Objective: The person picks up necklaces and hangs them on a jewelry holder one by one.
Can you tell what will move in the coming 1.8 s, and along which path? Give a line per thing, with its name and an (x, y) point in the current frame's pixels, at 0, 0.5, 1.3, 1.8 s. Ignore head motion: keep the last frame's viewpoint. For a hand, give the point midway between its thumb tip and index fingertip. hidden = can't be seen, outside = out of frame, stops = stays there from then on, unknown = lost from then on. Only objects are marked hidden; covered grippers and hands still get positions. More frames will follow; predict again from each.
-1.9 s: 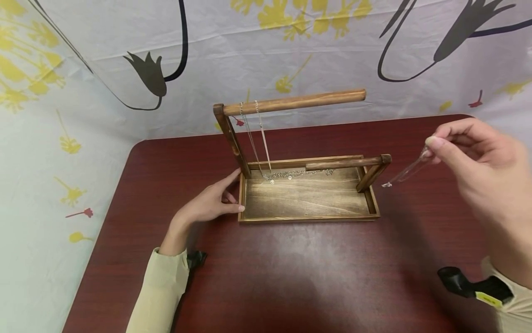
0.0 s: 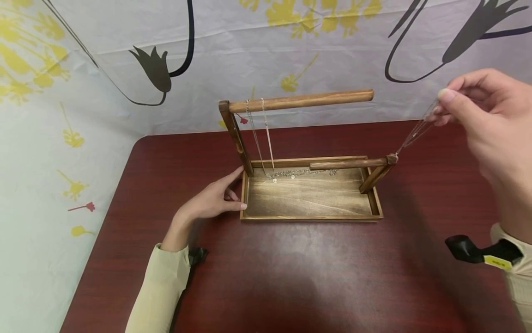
thin silver necklace with pendant: (420, 128) (408, 121) (390, 116) (382, 110)
right hand: (448, 94) (432, 90) (408, 80) (396, 76)

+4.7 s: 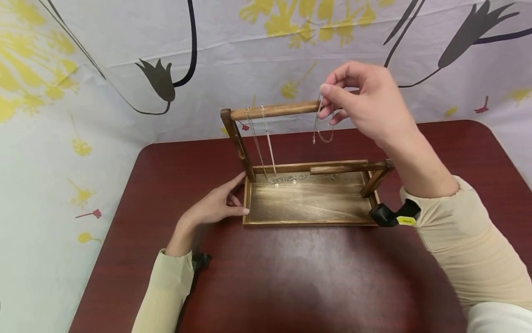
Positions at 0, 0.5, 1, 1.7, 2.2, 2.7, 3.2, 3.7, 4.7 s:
thin silver necklace with pendant: (321, 122) (300, 128) (289, 134) (279, 141) (277, 143) (283, 144) stops
right hand: (325, 91) (305, 99) (292, 103) (284, 113) (286, 114) (288, 116) (297, 120) (312, 122) (350, 127)

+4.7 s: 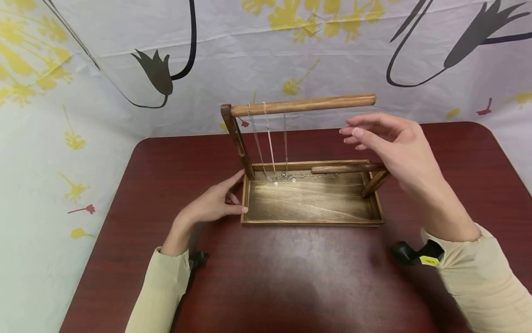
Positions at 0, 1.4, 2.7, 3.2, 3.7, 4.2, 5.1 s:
right hand: (355, 127) (377, 147) (362, 182) (347, 190) (342, 189) (334, 186) (329, 182)

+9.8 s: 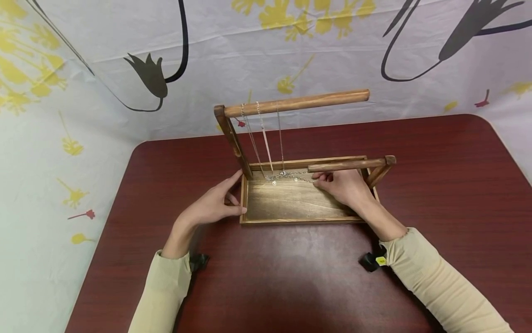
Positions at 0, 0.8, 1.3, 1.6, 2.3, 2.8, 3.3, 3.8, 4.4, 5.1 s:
thick silver link chain necklace: (301, 176) (301, 176) (301, 176) (302, 177) (304, 180) (304, 181) (303, 181) (305, 187) (308, 192) (313, 193)
right hand: (320, 180) (329, 180) (325, 181) (323, 180) (322, 177) (321, 177) (319, 182) (318, 191) (316, 193) (322, 182)

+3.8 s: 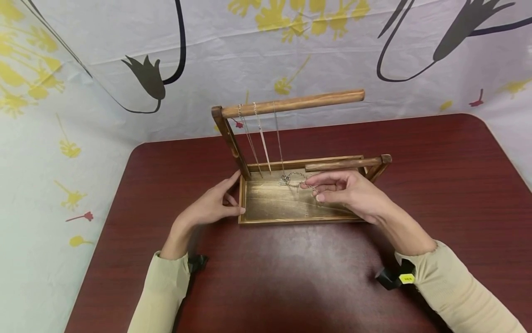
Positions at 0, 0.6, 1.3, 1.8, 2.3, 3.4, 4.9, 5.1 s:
thick silver link chain necklace: (303, 187) (305, 192) (310, 192) (318, 186) (336, 175) (385, 169) (436, 135) (436, 129)
right hand: (315, 191) (313, 193) (319, 181) (325, 174) (343, 162) (408, 142) (478, 85) (472, 86)

